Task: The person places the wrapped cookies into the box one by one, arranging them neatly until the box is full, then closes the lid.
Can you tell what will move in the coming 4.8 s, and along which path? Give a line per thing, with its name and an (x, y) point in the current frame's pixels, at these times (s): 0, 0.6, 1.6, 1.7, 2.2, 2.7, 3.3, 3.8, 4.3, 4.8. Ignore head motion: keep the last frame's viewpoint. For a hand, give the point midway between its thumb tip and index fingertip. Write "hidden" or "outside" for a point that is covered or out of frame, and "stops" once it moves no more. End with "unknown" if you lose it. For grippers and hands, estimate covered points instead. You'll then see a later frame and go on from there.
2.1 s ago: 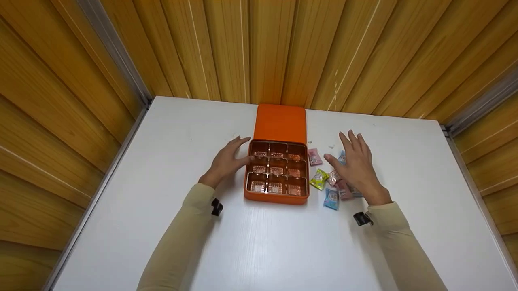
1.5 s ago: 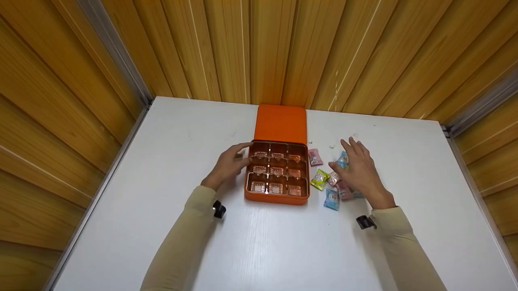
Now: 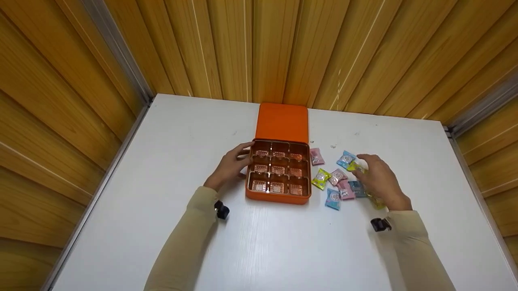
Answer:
yellow wrapped cookie: (355, 167) (356, 168) (357, 168) (358, 168) (360, 166) (361, 165) (360, 163) (357, 161) (353, 158) (344, 156)
right hand: (360, 166) (362, 171) (364, 172) (364, 172) (365, 170) (366, 168) (365, 167) (362, 163) (358, 161) (351, 159)

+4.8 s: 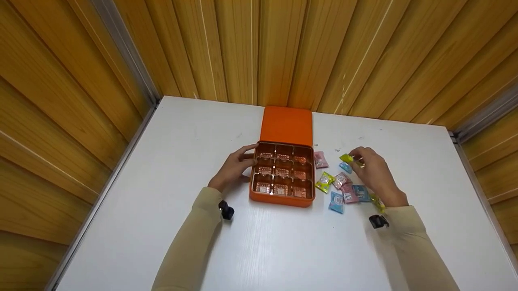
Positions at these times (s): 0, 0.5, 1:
yellow wrapped cookie: (348, 159) (337, 157) (325, 157)
right hand: (355, 163) (344, 161) (332, 161)

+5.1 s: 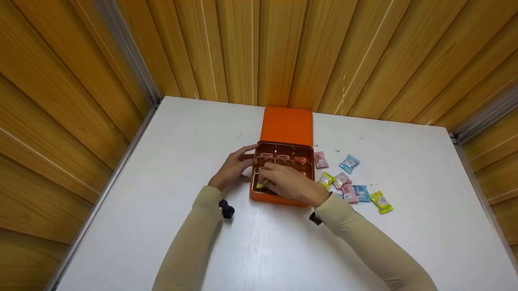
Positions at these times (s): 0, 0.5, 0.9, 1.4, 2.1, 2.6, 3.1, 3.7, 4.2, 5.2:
right hand: (267, 188) (266, 187) (271, 181) (282, 176) (303, 168) (316, 168) (332, 169) (344, 173) (352, 176) (374, 187)

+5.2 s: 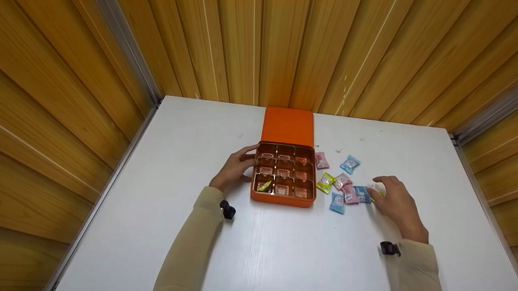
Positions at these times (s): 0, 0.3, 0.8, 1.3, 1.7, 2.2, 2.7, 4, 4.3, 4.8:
yellow wrapped cookie: (376, 192) (376, 192) (376, 192) (378, 195) (378, 195) (379, 194) (383, 193) (387, 186) (387, 186) (383, 185)
right hand: (375, 188) (377, 190) (380, 196) (381, 199) (382, 202) (384, 203) (386, 201) (390, 194) (390, 192) (385, 190)

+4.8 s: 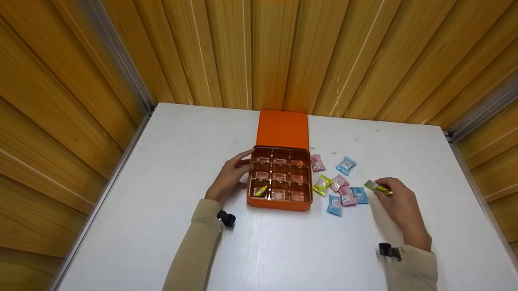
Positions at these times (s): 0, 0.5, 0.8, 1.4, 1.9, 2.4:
yellow wrapped cookie: (377, 188) (366, 180) (359, 178) (343, 176) (332, 177) (322, 174)
right hand: (382, 190) (370, 183) (363, 182) (347, 180) (334, 181) (323, 179)

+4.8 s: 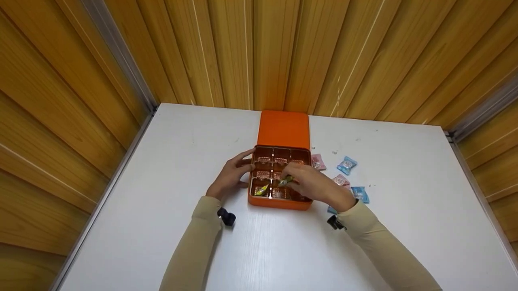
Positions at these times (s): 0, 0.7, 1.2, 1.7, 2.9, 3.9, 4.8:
yellow wrapped cookie: (286, 181) (283, 184) (282, 186) (281, 189) stops
right hand: (289, 187) (285, 191) (284, 192) (284, 193) (284, 191) (301, 189) (328, 183)

